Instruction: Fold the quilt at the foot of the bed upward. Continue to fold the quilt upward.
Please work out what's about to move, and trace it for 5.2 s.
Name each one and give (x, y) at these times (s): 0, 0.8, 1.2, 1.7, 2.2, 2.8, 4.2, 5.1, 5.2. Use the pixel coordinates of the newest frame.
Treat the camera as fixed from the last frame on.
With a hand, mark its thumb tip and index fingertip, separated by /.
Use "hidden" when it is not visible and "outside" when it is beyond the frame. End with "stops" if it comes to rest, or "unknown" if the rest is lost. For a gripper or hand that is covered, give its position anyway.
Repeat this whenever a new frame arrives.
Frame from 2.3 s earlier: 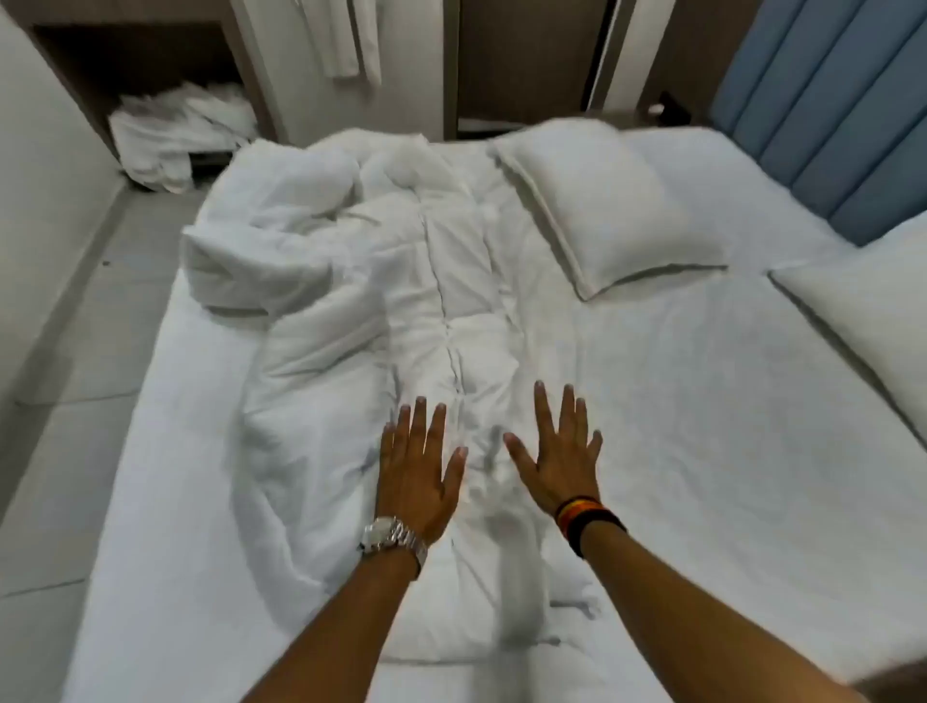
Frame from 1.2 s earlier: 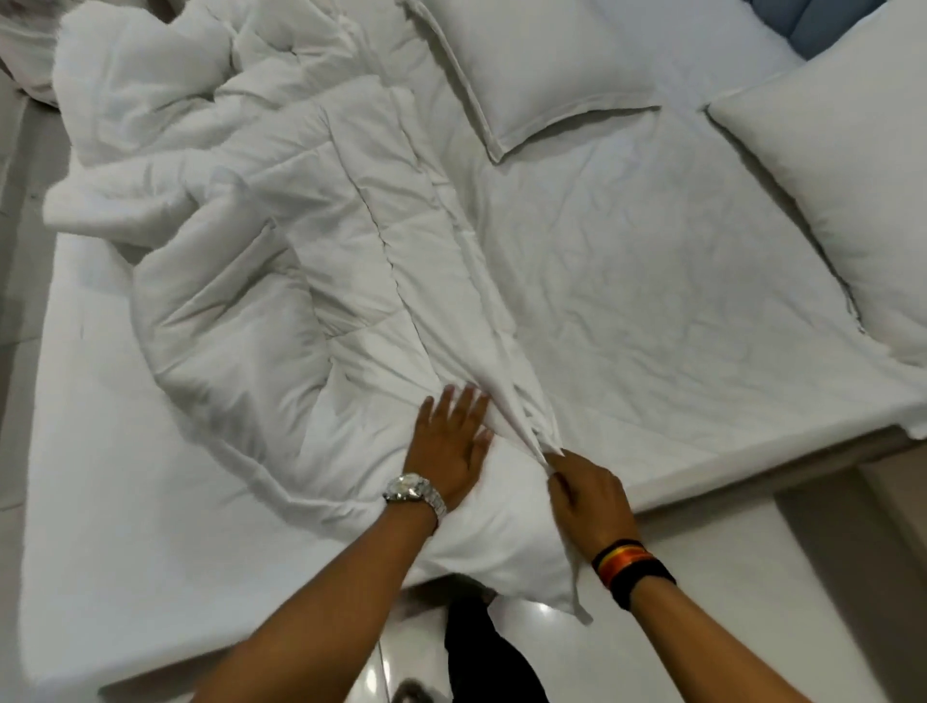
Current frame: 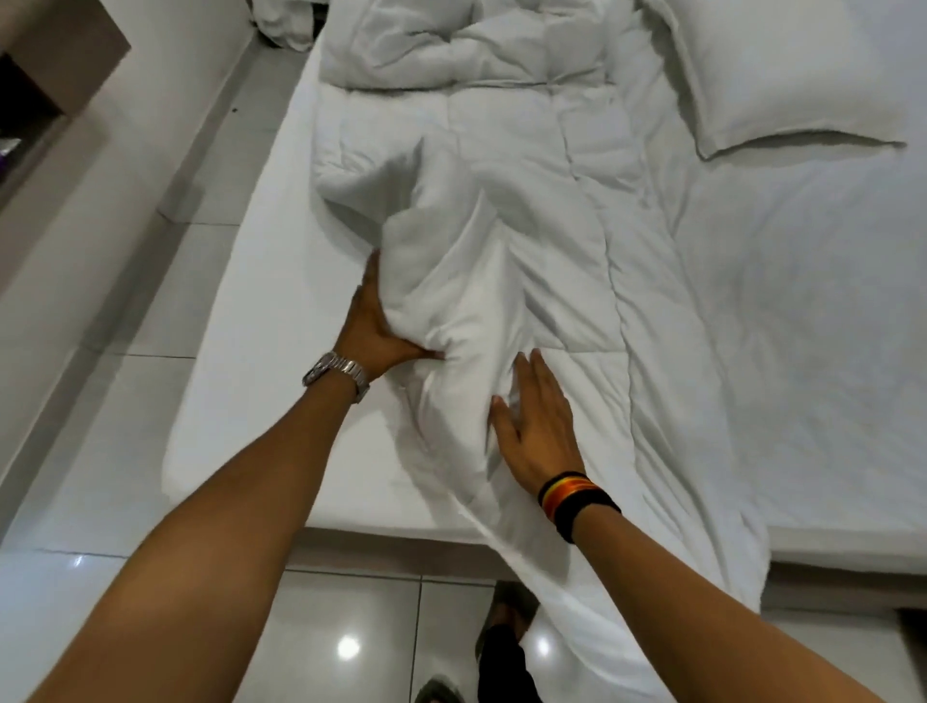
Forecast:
white quilt: (521, 261) (389, 292) (436, 278) (524, 273) (532, 280) (493, 229) (382, 185) (390, 88) (424, 83)
left hand: (448, 351)/(382, 254) (175, 625)/(104, 576) (455, 525)/(434, 469) (611, 471)/(578, 429) (614, 463)/(591, 416) (347, 384)/(311, 364) (302, 170)/(286, 210) (309, 63)/(318, 110) (306, 24)/(323, 67)
right hand: (498, 397)/(525, 353) (322, 573)/(346, 518) (631, 527)/(677, 504) (686, 512)/(696, 531) (666, 487)/(702, 457) (486, 425)/(523, 375) (303, 259)/(349, 247) (333, 97)/(370, 108) (364, 35)/(401, 41)

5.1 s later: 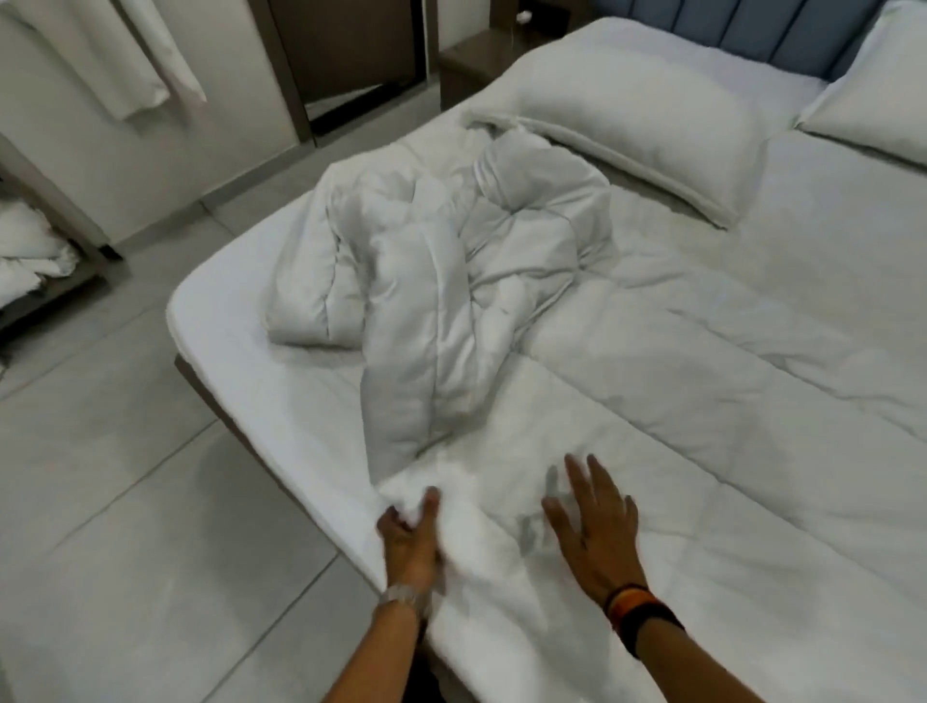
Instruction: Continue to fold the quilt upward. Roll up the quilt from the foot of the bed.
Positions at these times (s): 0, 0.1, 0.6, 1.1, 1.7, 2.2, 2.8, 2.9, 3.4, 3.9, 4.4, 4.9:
white quilt: (608, 420) (580, 370) (485, 275) (339, 200) (385, 267) (410, 305) (344, 226) (354, 225) (363, 176) (346, 187) (340, 225) (338, 239)
left hand: (427, 479)/(421, 505) (306, 425)/(357, 447) (342, 243)/(289, 285) (143, 140)/(135, 156) (202, 315)/(245, 262) (150, 331)/(194, 319) (343, 140)/(359, 106) (351, 145)/(373, 112) (343, 134)/(392, 131) (365, 119)/(381, 135) (339, 165)/(362, 159) (349, 173)/(383, 181)
right hand: (553, 498)/(569, 455) (524, 392)/(549, 356) (348, 277)/(394, 238) (212, 267)/(262, 237) (211, 348)/(276, 321) (228, 428)/(263, 393) (275, 195)/(312, 207) (280, 197)/(313, 210) (328, 169)/(349, 193) (318, 145)/(337, 165) (191, 255)/(147, 295) (204, 273)/(188, 308)

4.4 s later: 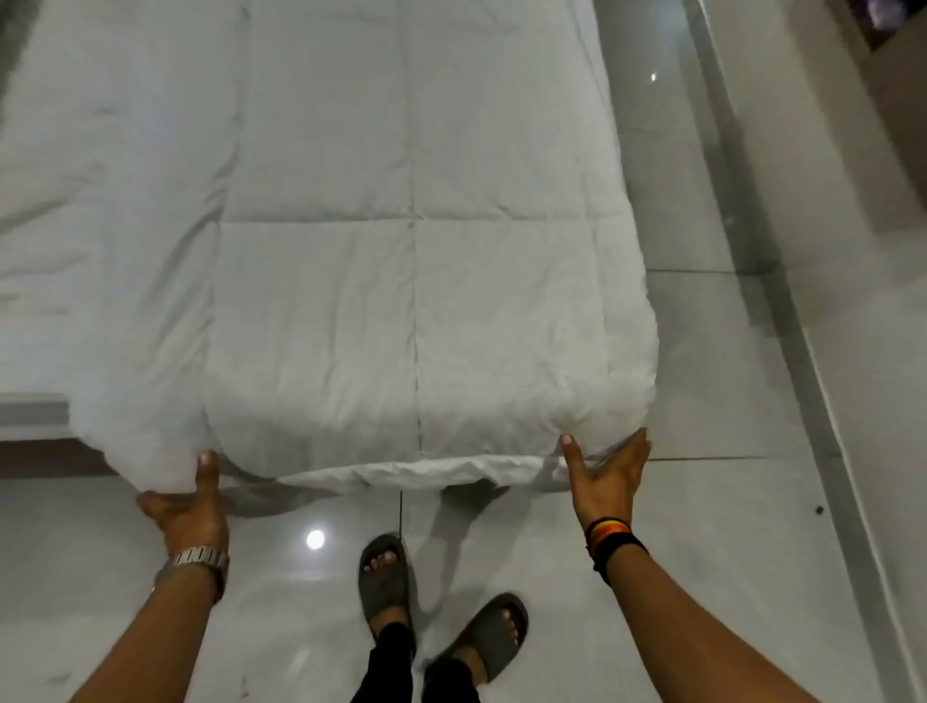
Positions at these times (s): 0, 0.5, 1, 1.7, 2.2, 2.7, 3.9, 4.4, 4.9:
white quilt: (391, 188) (393, 241) (385, 124) outside (354, 14) (365, 234) (350, 67) (338, 117) (241, 335)
left hand: (215, 448)/(148, 481) (217, 434)/(172, 437) outside (173, 213)/(108, 276) (203, 226)/(129, 244) (130, 567)/outside (161, 129)/(139, 240) (126, 229)/(52, 310) outside
right hand: (563, 438)/(642, 430) (555, 424)/(599, 391) (658, 424)/(638, 417) (521, 227)/(602, 280) (504, 232)/(582, 267) (557, 549)/(650, 576) (464, 125)/(559, 225) (489, 222)/(608, 274) (540, 307)/(659, 392)

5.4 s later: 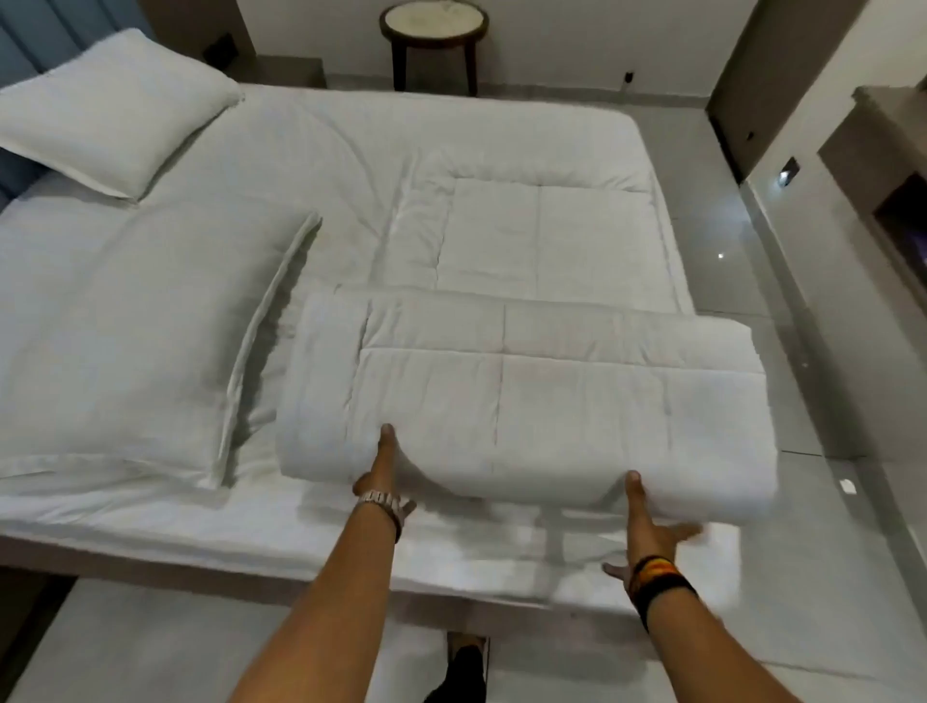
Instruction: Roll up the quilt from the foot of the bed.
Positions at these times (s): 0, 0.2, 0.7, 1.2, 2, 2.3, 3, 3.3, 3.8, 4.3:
white quilt: (521, 370) (526, 355) (523, 364) (522, 651) (531, 364) (527, 336) (555, 466) (570, 611) (553, 397) (544, 317)
left hand: (389, 423)/(375, 471) (393, 387)/(366, 462) (407, 407)/(363, 444) outside (403, 378)/(384, 400) (390, 363)/(392, 425) (427, 490)/(406, 519) (370, 593)/(355, 608) (443, 393)/(424, 346) (438, 329)/(387, 361)
right hand: (627, 474)/(695, 524) (613, 400)/(670, 483) (608, 423)/(678, 468) outside (615, 411)/(668, 418) (615, 370)/(668, 452) (652, 506)/(722, 581) (699, 639)/outside (619, 380)/(662, 340) (597, 350)/(647, 378)

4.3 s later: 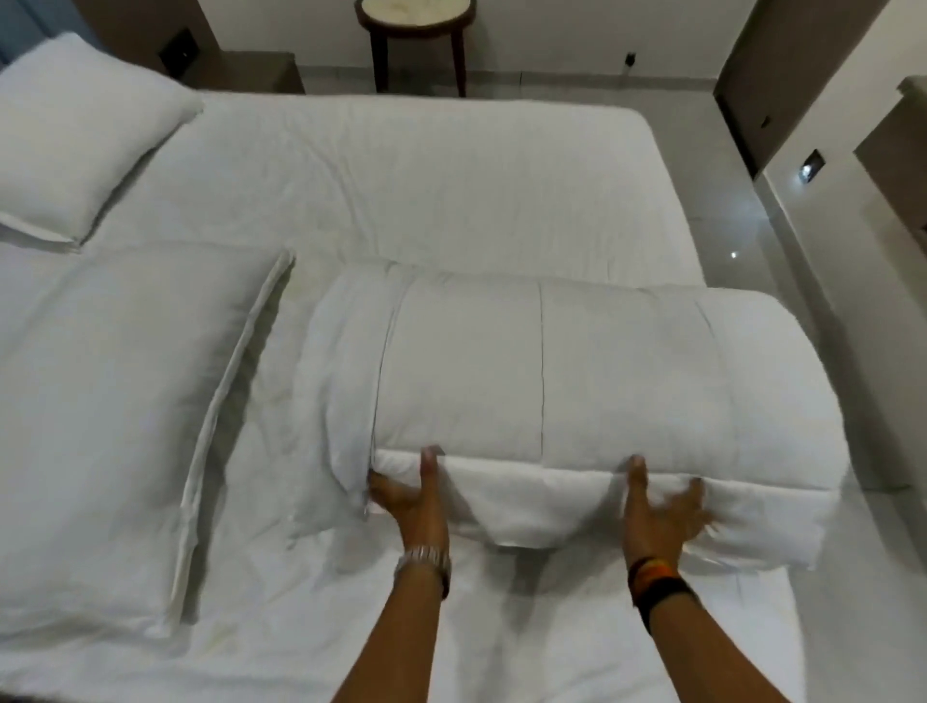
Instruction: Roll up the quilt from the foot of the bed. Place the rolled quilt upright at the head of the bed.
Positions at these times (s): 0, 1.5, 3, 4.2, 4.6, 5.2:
white quilt: (565, 413) outside (460, 441) outside outside outside
left hand: (433, 440)/(372, 466) (385, 637)/(369, 604) (502, 484)/(465, 507) outside outside outside
right hand: (633, 459)/(692, 481) (700, 606)/(821, 591) (490, 340)/(507, 333) unknown

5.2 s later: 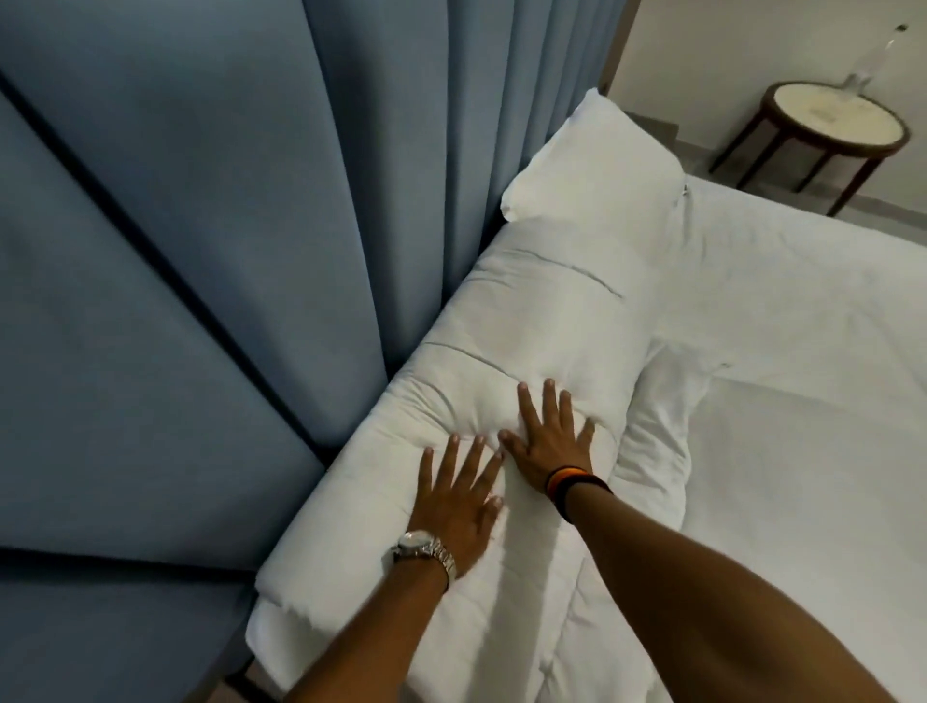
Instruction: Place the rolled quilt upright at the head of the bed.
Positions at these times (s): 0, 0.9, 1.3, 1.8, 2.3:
white quilt: (478, 457) (656, 579) stops
white pillow: (811, 507) (849, 685) (858, 665) (704, 471) (578, 442)
left hand: (495, 500)/(496, 453) (778, 637)/(674, 582) (888, 554)/(768, 497) (750, 242)/(632, 217) (519, 416)/(510, 348)
right hand: (506, 429)/(526, 386) outside outside outside (646, 478)/(686, 443)

